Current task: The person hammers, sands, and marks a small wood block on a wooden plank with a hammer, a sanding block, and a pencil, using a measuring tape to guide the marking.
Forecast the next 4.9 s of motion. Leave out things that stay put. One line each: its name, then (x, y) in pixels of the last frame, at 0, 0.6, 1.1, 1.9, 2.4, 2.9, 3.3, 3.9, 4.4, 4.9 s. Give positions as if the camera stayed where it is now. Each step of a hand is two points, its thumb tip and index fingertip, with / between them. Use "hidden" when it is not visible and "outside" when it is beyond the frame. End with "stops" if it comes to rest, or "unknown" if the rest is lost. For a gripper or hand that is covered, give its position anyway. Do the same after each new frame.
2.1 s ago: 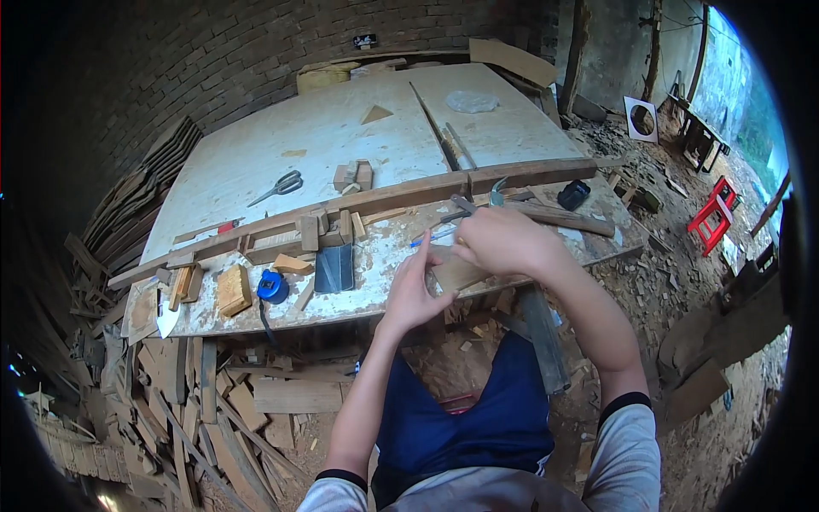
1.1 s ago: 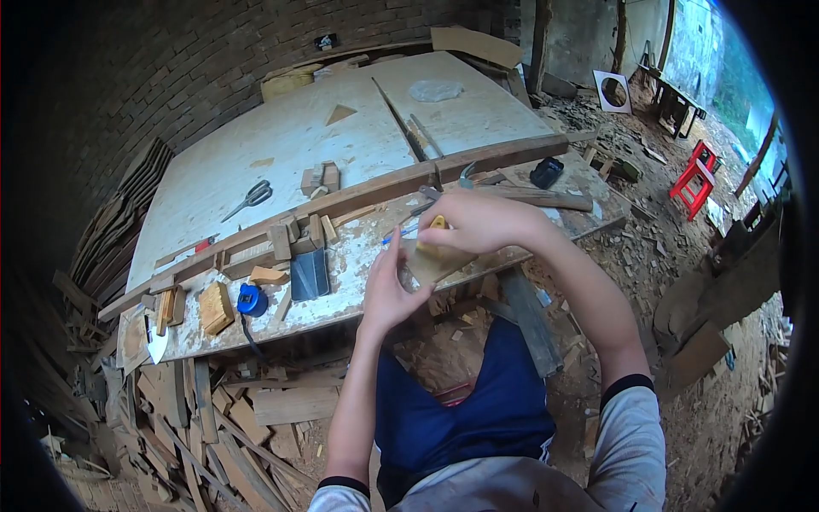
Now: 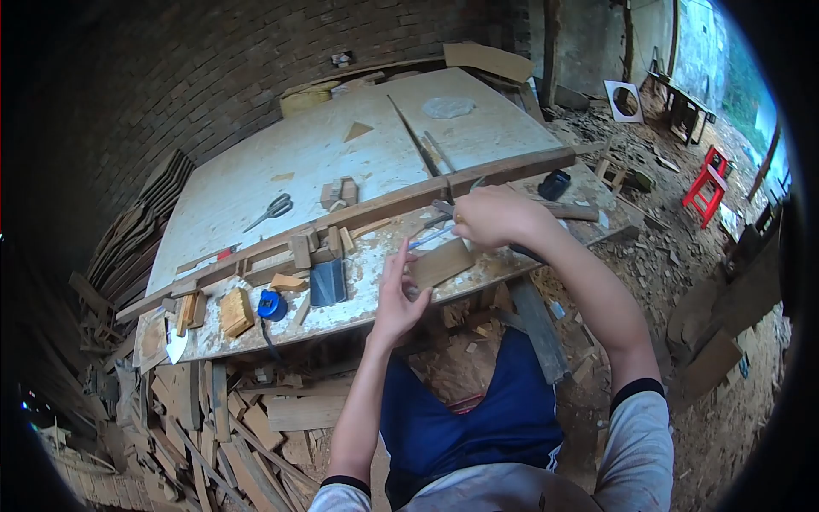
small flat wood block: (442, 264) (439, 258) (440, 258) (430, 258) (427, 254) (425, 257) (427, 264) (428, 267) stops
yellow-handled paintbrush: hidden (422, 229) (424, 231) (429, 277) (442, 279) (457, 228) (426, 270) (431, 272) (425, 282) (447, 270)
left hand: (429, 290)/(407, 235) (424, 285)/(412, 243) (424, 288)/(423, 251) (430, 284)/(386, 237) (424, 284)/(393, 237) (412, 282)/(414, 263) (415, 285)/(410, 251) (416, 289)/(415, 253) (416, 287)/(419, 257) (421, 283)/(421, 264)
right hand: (457, 233)/(469, 222) (422, 222)/(431, 217) (425, 220)/(434, 221) (436, 276)/(436, 271) (450, 289)/(447, 282) (467, 228)/(462, 224) (433, 281)/(436, 277) (442, 286)/(441, 276) (437, 302)/(436, 294) (457, 286)/(456, 277)

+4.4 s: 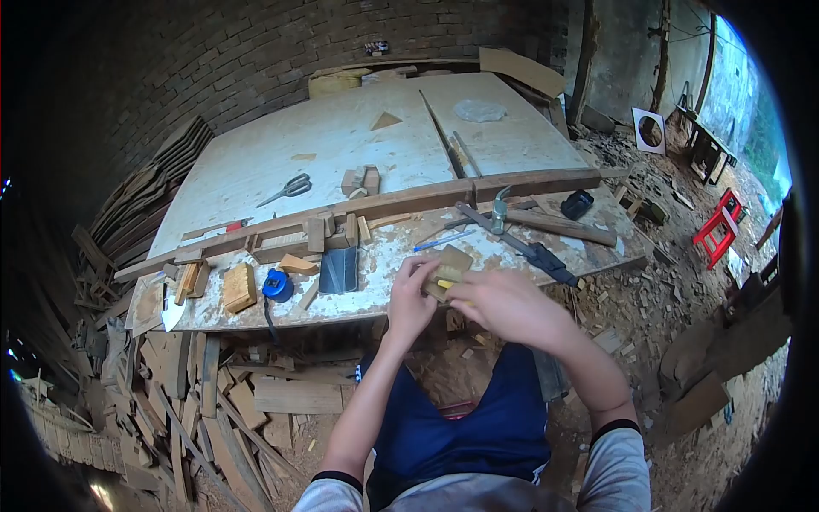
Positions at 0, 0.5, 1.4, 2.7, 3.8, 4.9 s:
small flat wood block: (449, 269) (450, 271) (431, 256) (409, 250) stops
yellow-handled paintbrush: (445, 284) (469, 275) (437, 266) (431, 272) (430, 275) (433, 279)
left hand: (430, 287)/(438, 258) (436, 284)/(439, 265) (418, 262)/(421, 270) (390, 257)/(388, 241) (397, 268)/(373, 243) (399, 271)/(379, 245)
right hand: (455, 307)/(454, 298) (477, 293)/(476, 283) (449, 288)/(446, 279) (451, 291)/(440, 278) (456, 288)/(447, 276) (450, 299)/(442, 289)

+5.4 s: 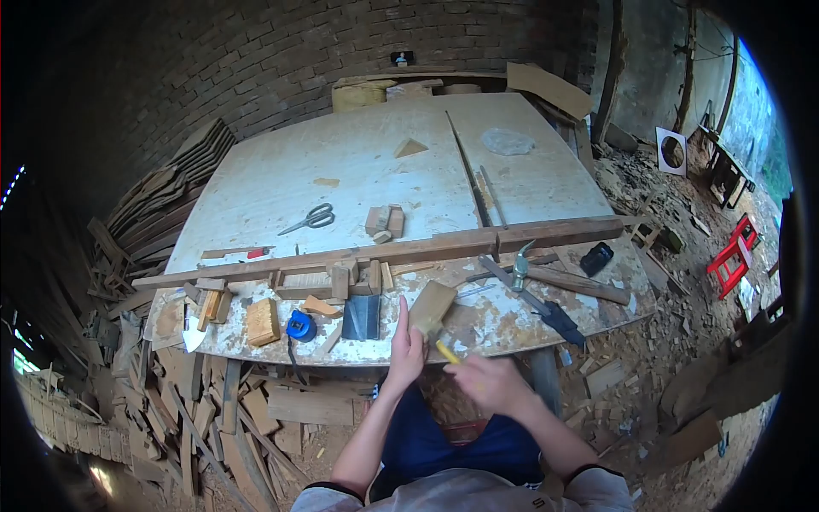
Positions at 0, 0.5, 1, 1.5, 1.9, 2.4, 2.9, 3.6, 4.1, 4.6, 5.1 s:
small flat wood block: (430, 308) (447, 323) (444, 326) (432, 331) (429, 331) stops
yellow-handled paintbrush: (444, 349) (453, 268) (460, 292) stops
blue tape measure: (301, 326) (301, 326) (301, 326) (301, 326) (301, 326) (301, 326) (296, 332) (407, 400) (398, 398) (391, 391) (355, 382)
left hand: (417, 327)/(400, 298) (441, 336)/(407, 300) (438, 337)/(401, 299) (419, 339)/(381, 303) (414, 355)/(392, 328) (341, 342)/(321, 317) (313, 339)/(277, 312) (416, 419)/(404, 358) (380, 399)/(406, 373) (394, 389)/(401, 368) (372, 378)/(356, 361)
right hand: (465, 369)/(458, 361) (464, 290)/(471, 259) (500, 309)/(501, 295) (497, 312)/(496, 306) (497, 310)/(496, 306) (495, 313)/(494, 308) (495, 313)/(494, 309) (428, 397)/(424, 377) (415, 404)/(423, 402) (409, 397)/(415, 398) (424, 399)/(432, 399)

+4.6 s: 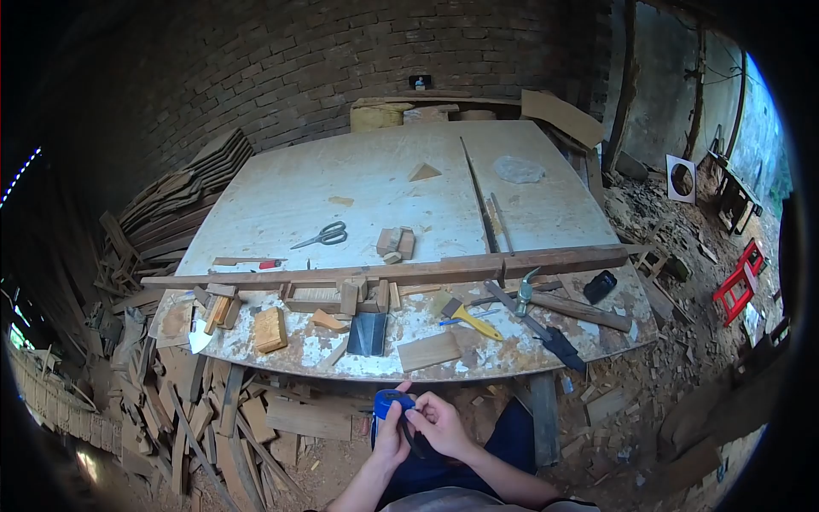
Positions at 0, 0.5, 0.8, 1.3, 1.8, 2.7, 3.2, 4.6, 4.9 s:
blue tape measure: (392, 406) (358, 394) (322, 386) (275, 386) (260, 395) (283, 394) (301, 392) (269, 380) (271, 380)
left hand: (395, 403)/(403, 385) (374, 391)/(359, 374) (339, 378)/(320, 364) (294, 378)/(271, 366) (283, 388)/(258, 377) (301, 387)/(279, 380) (321, 383)/(298, 378) (289, 373)/(271, 371) (289, 373)/(273, 372)
right hand: (408, 412)/(414, 413) (423, 414)/(430, 415) (468, 392)/(473, 392) (518, 348)/(519, 351) (529, 329)/(526, 337) (500, 340)/(502, 342) (494, 345)/(496, 346) (456, 372)/(454, 354) (453, 374)/(451, 355)

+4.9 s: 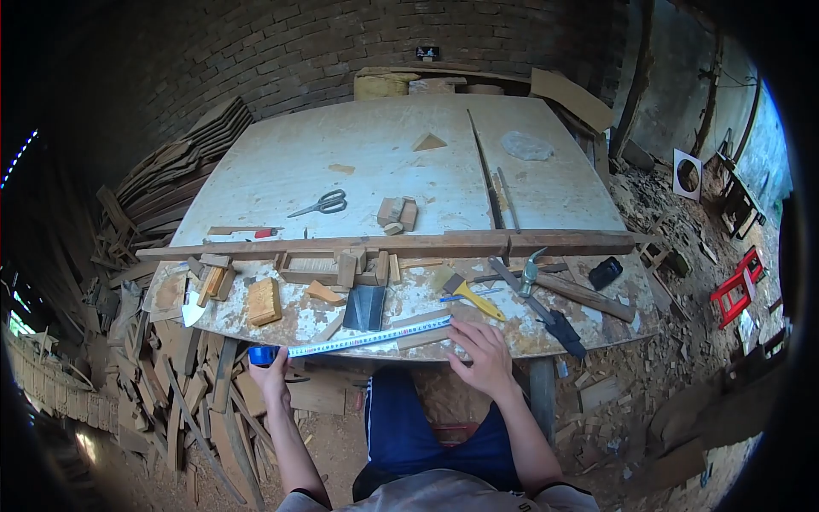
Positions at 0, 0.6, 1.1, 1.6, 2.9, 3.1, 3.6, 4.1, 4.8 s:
blue tape measure: (264, 355) (263, 355) (264, 359) (265, 362) (279, 366) (293, 366) (306, 358) (312, 367) (317, 373)
left hand: (282, 347)/(266, 346) (283, 349)/(266, 347) (283, 351)/(265, 348) (284, 352)/(267, 350) (302, 359)/(281, 358) (312, 360)/(291, 356) (322, 355)/(308, 348) (326, 366)/(320, 355) (332, 382)/(336, 372)

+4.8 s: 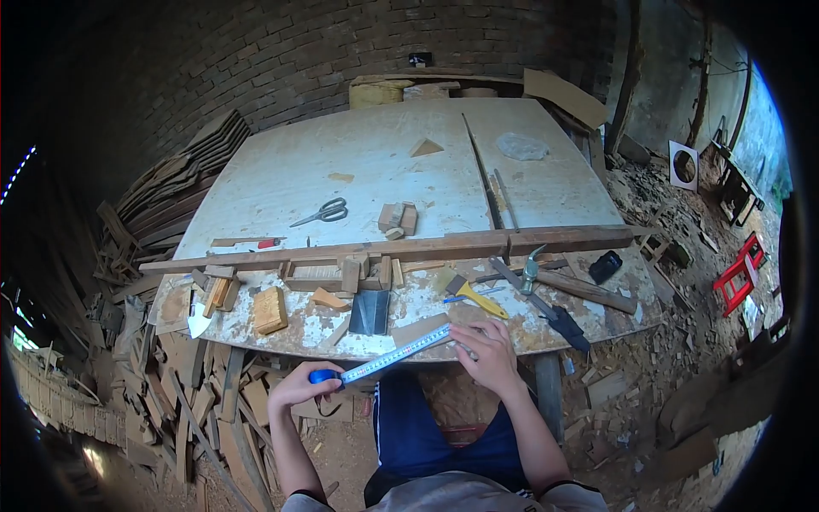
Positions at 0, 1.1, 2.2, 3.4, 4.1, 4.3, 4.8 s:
small flat wood block: (422, 334) (428, 333) (462, 316) (473, 307) (473, 306) (475, 306) (496, 299)
blue tape measure: (325, 378) (333, 397) (409, 408) (404, 408) (411, 411) (410, 410) (432, 408)
left hand: (340, 386)/(344, 376) (347, 399)/(351, 398) (425, 404)/(428, 400) (420, 405)/(424, 400) (427, 408)/(430, 403) (427, 407)/(429, 403) (442, 401)/(450, 397)
right hand: (459, 348)/(454, 334) (440, 345)/(443, 306) (466, 340)/(489, 304) (476, 332)/(501, 304) (479, 332)/(501, 301) (479, 331)/(502, 301) (496, 319)/(508, 292)

